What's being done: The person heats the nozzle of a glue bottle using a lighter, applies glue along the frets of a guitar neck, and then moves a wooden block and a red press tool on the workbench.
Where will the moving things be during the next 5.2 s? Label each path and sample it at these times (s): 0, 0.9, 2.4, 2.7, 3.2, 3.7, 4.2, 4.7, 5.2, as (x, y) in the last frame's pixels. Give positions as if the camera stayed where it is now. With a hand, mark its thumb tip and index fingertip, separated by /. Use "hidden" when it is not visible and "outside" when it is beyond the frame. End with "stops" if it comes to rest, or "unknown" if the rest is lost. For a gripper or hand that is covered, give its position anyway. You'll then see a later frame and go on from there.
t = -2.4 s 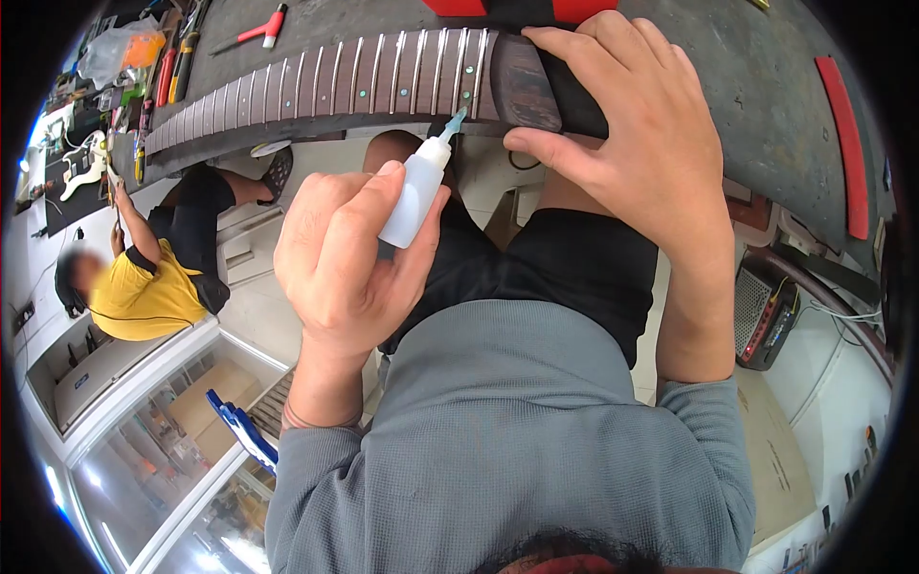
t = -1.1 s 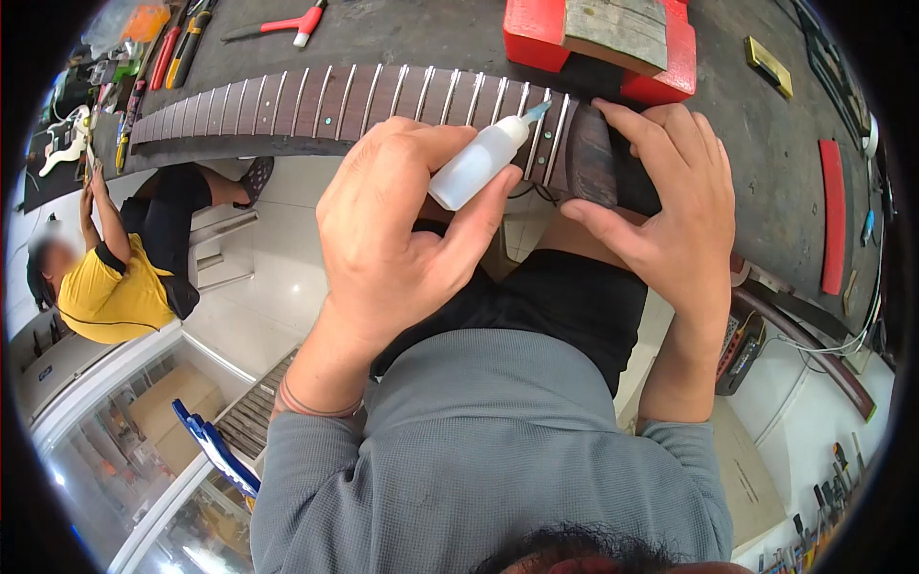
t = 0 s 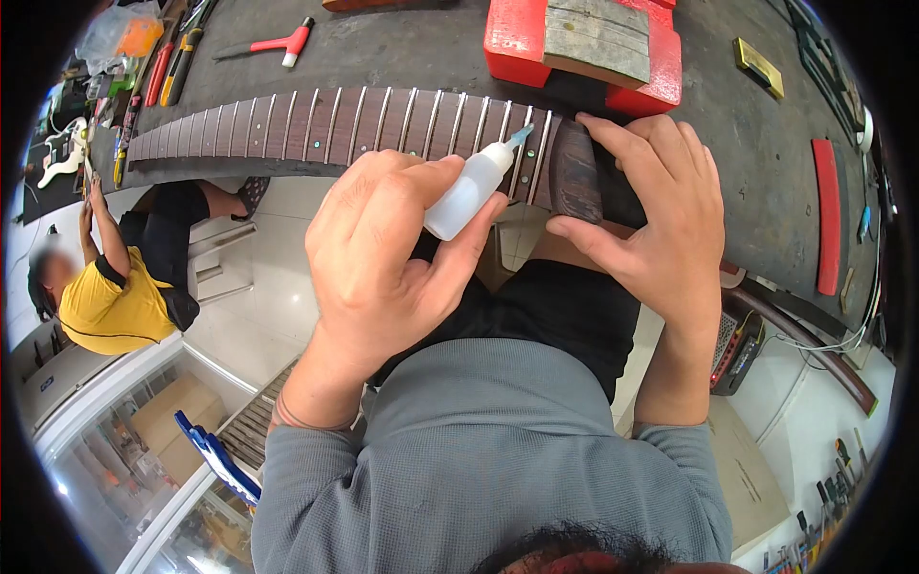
small white glue bottle with blue nozzle: (470, 192) (465, 216) (429, 196) (440, 180) (448, 179) (453, 184) (447, 213) (438, 252) (426, 282)
left hand: (485, 197)/(455, 167) (477, 222)/(450, 192) (459, 200)/(421, 182) (465, 186)/(431, 168) (467, 185)/(438, 163) (469, 190)/(441, 166) (461, 216)/(431, 192) (455, 251)/(424, 239) (437, 274)/(406, 264)

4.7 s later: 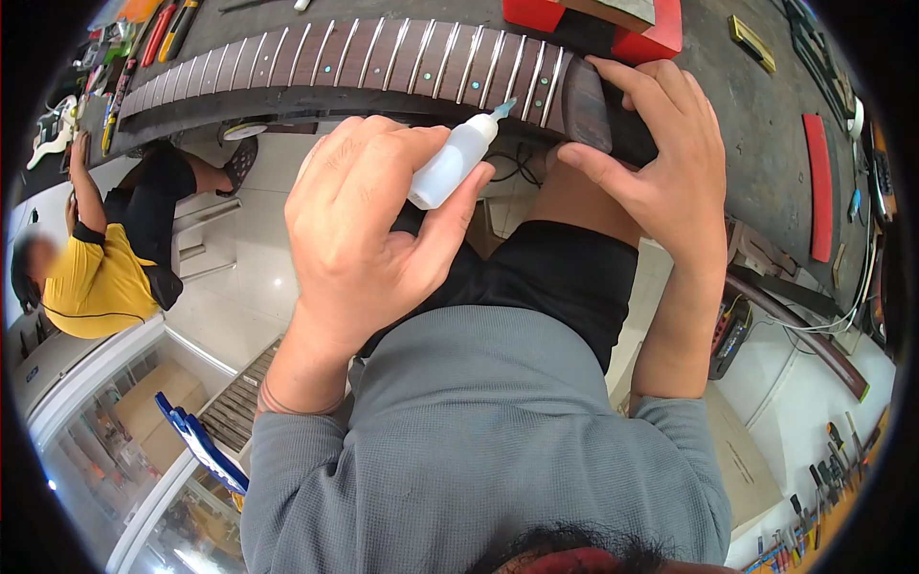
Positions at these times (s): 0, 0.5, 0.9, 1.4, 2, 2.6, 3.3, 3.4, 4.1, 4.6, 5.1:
small white glue bottle with blue nozzle: (454, 161) (439, 192) (420, 106) (445, 90) (447, 105) (438, 141) (414, 203) (386, 216) (355, 159) (408, 85) (417, 83)
left hand: (468, 166)/(443, 140) (449, 190)/(422, 166) (442, 110)/(411, 91) (459, 99)/(432, 73) (454, 118)/(428, 88) (450, 154)/(420, 117) (427, 210)/(394, 178) (412, 223)/(372, 193) (384, 172)/(345, 145) (431, 95)/(391, 62) (440, 98)/(401, 57)

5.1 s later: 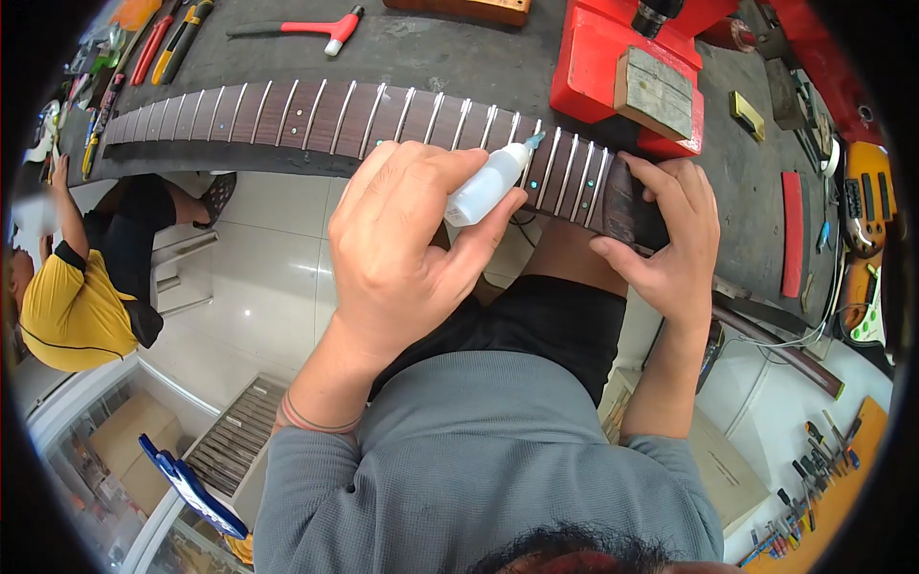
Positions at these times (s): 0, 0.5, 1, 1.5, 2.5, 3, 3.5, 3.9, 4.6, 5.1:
small white glue bottle with blue nozzle: (487, 184) (491, 188) (485, 205) (479, 228) (424, 256) (457, 180) (465, 178) (464, 191) (451, 231) (443, 260)
left hand: (502, 196)/(480, 159) (506, 201)/(483, 160) (500, 218)/(480, 180) (497, 234)/(479, 205) (448, 257)/(417, 235) (481, 185)/(456, 162) (486, 185)/(463, 158) (483, 197)/(458, 169) (471, 238)/(446, 212) (464, 266)/(437, 241)

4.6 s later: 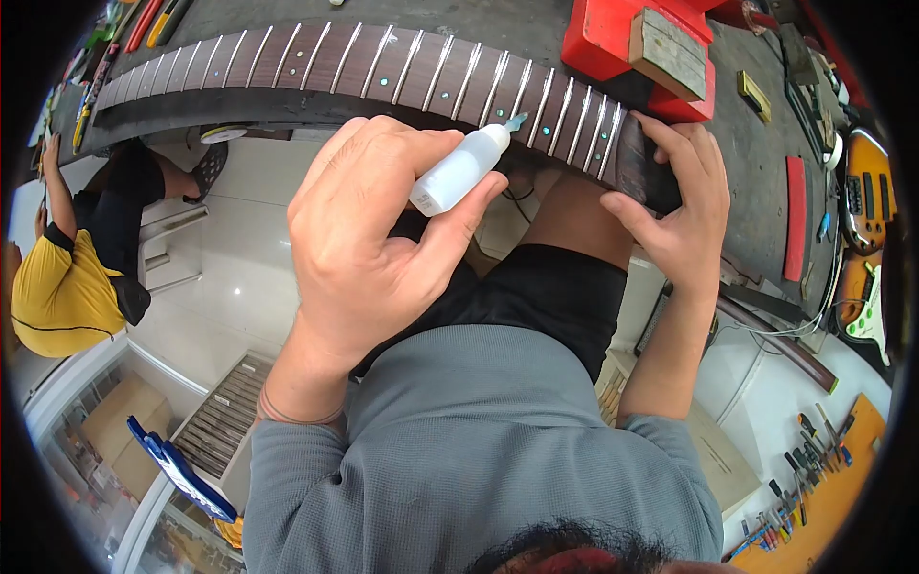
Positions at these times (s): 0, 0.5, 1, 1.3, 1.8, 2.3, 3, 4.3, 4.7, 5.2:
small white glue bottle with blue nozzle: (459, 169) (449, 200) (401, 198) (403, 143) (447, 111) (449, 125) (430, 175) (421, 106) (424, 113) (415, 144)
left hand: (480, 180)/(456, 145) (471, 210)/(445, 176) (433, 201)/(390, 174) (431, 148)/(397, 116) (472, 116)/(444, 88) (472, 133)/(445, 98) (451, 182)/(425, 152) (443, 114)/(410, 77) (443, 122)/(412, 87) (436, 153)/(405, 115)

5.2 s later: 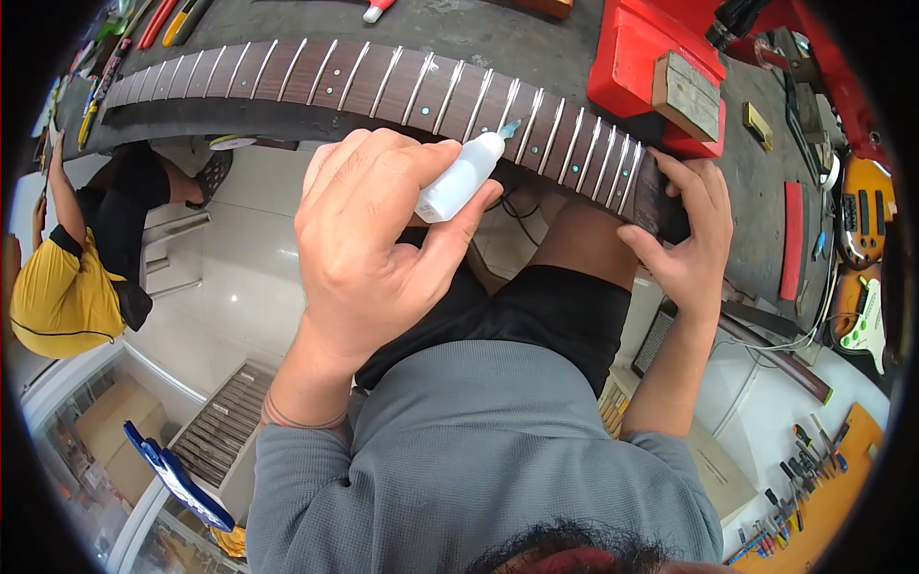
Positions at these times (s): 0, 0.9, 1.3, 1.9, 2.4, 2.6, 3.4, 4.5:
small white glue bottle with blue nozzle: (459, 178) (415, 210) (433, 143) (445, 140) (440, 160) (434, 173) (414, 222) (409, 129)
left hand: (476, 186)/(455, 151) (437, 212)/(405, 177) (455, 150)/(424, 114) (462, 149)/(433, 110) (454, 168)/(429, 132) (451, 181)/(425, 146) (429, 225)/(401, 200) (425, 136)/(396, 101)

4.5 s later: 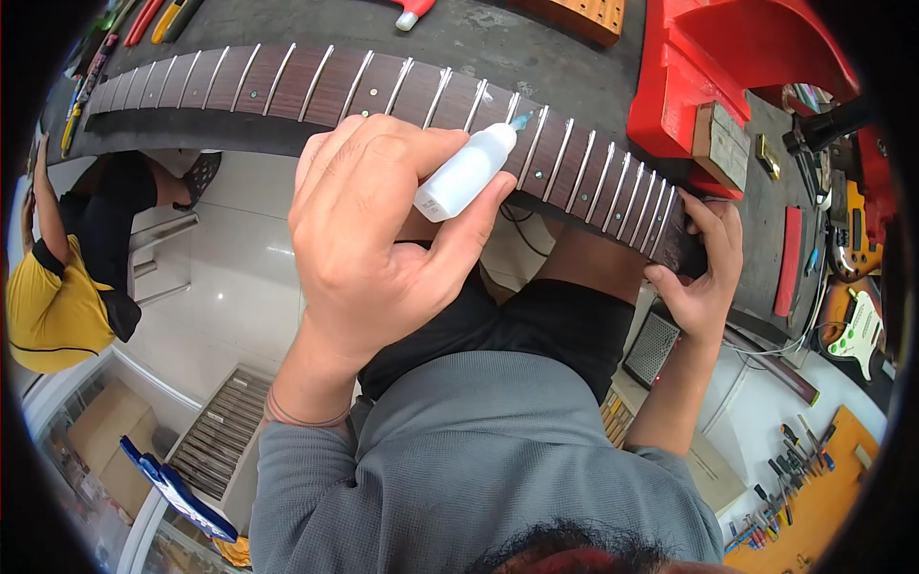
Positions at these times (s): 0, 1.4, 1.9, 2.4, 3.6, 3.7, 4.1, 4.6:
small white glue bottle with blue nozzle: (465, 172) (448, 252) (429, 268) (369, 206) (406, 174) (418, 177) (432, 173) (435, 174)
left hand: (477, 177)/(458, 144) (459, 253)/(438, 231) (447, 260)/(415, 232) (415, 211)/(341, 162) (435, 190)/(387, 119) (438, 192)/(398, 120) (441, 191)/(413, 116) (442, 192)/(417, 118)
right hand: (639, 272)/(682, 195) (639, 269)/(683, 195) (637, 272)/(683, 195) (624, 274)/(683, 183) stops

